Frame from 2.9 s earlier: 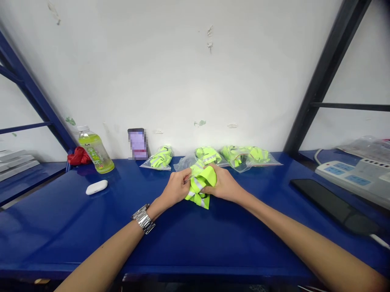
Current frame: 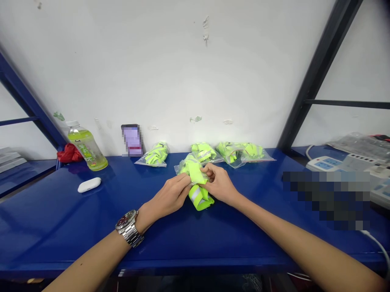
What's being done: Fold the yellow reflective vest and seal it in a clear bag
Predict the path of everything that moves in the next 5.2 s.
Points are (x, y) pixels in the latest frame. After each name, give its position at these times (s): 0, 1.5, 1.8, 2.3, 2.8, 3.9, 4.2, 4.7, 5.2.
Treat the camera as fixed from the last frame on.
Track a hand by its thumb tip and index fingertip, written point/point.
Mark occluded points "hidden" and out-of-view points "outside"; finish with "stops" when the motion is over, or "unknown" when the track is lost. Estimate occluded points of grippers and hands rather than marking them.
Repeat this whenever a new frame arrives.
yellow reflective vest: (197, 185) (194, 177) (194, 176) (194, 178) (193, 165) (190, 166) (192, 168) (190, 176) (185, 178)
clear zip bag: (190, 170) (191, 174) (191, 174) (194, 172) (192, 167) (191, 173) (193, 171) (190, 177) (185, 180)
left hand: (191, 186)/(187, 193) (191, 188)/(187, 196) (189, 193)/(190, 198) (183, 172)/(182, 177) (186, 171)/(186, 187) (179, 161)/(177, 178) (180, 165)/(175, 182) (182, 175)/(179, 194) (185, 193)/(175, 202)
right hand: (198, 182)/(205, 177) (207, 184)/(212, 184) (208, 185)/(214, 185) (198, 170)/(219, 175) (198, 155)/(210, 165) (179, 163)/(179, 140) (182, 161)/(185, 151) (185, 172)/(183, 163) (188, 190)/(184, 171)

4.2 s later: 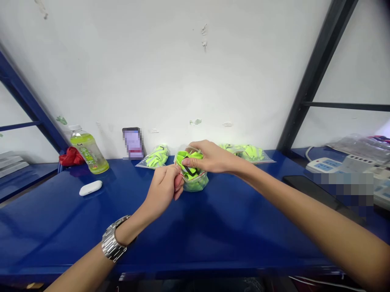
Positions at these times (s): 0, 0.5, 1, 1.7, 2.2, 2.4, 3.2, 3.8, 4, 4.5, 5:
yellow reflective vest: (192, 170) (190, 179) (186, 180) (185, 181) (183, 179) (183, 178) (181, 176) (181, 177) (182, 176) stops
clear zip bag: (193, 174) (190, 179) (186, 182) (185, 184) (183, 183) (183, 182) (181, 180) (182, 181) (182, 180) stops
left hand: (181, 167)/(175, 185) (182, 178)/(179, 197) (185, 196)/(175, 205) (182, 201)/(180, 208) (178, 200)/(174, 207) (175, 199)/(171, 206) (180, 193)/(172, 202) (176, 197)/(172, 205) (171, 194)/(168, 201) (178, 192)/(174, 199) (171, 191)/(173, 198)
right hand: (182, 163)/(185, 154) (185, 174)/(183, 165) (188, 192)/(184, 174) (199, 199)/(186, 173) (200, 189)/(187, 175) (198, 187)/(186, 176) (198, 186)/(187, 175) (196, 188)/(187, 173) (187, 195)/(188, 178) (199, 180)/(195, 177) (190, 185)/(193, 180)

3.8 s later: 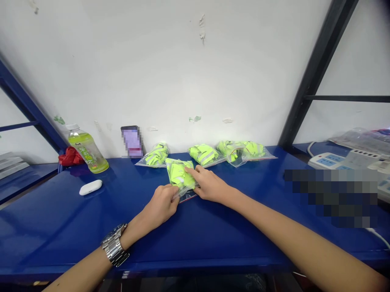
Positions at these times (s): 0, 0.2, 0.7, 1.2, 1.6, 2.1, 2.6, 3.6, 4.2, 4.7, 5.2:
yellow reflective vest: (180, 175) (181, 174) (181, 171) (182, 171) (183, 170) (182, 171) (194, 186) (198, 181) (204, 181) stops
clear zip bag: (182, 178) (182, 178) (182, 174) (182, 175) (183, 173) (182, 173) (194, 183) (198, 178) (204, 177) stops
left hand: (175, 195)/(172, 203) (171, 192)/(168, 199) (178, 190)/(173, 197) (171, 189)/(173, 196) (171, 187)/(173, 192) (167, 179)/(165, 181) (172, 153)/(178, 152) (182, 156)/(179, 159) (184, 153)/(186, 152) (183, 156)/(180, 158) (195, 160)/(192, 161)
right hand: (196, 185)/(186, 171) (187, 193)/(188, 176) (199, 178)/(195, 175) (190, 183)/(193, 178) (197, 179)/(195, 177) (205, 172)/(200, 167) (219, 144)/(209, 150) (220, 156)/(223, 159) (229, 150)/(223, 141) (232, 152)/(230, 156) (223, 159)/(224, 157)

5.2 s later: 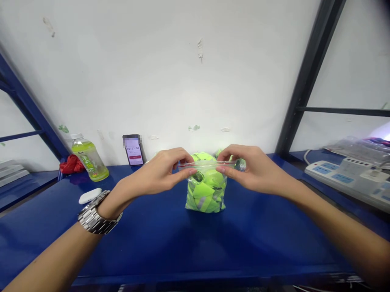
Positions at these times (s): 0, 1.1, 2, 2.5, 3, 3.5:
left hand: (194, 170)/(191, 170) (196, 169)/(194, 171) (195, 170)/(194, 173) (204, 172)/(203, 177) (204, 173)/(203, 179) (184, 170)/(186, 174)
right hand: (221, 168)/(222, 166) (219, 168)/(220, 169) (219, 169)/(219, 171) (218, 172)/(217, 175) (219, 174)/(217, 179) (233, 171)/(230, 176)

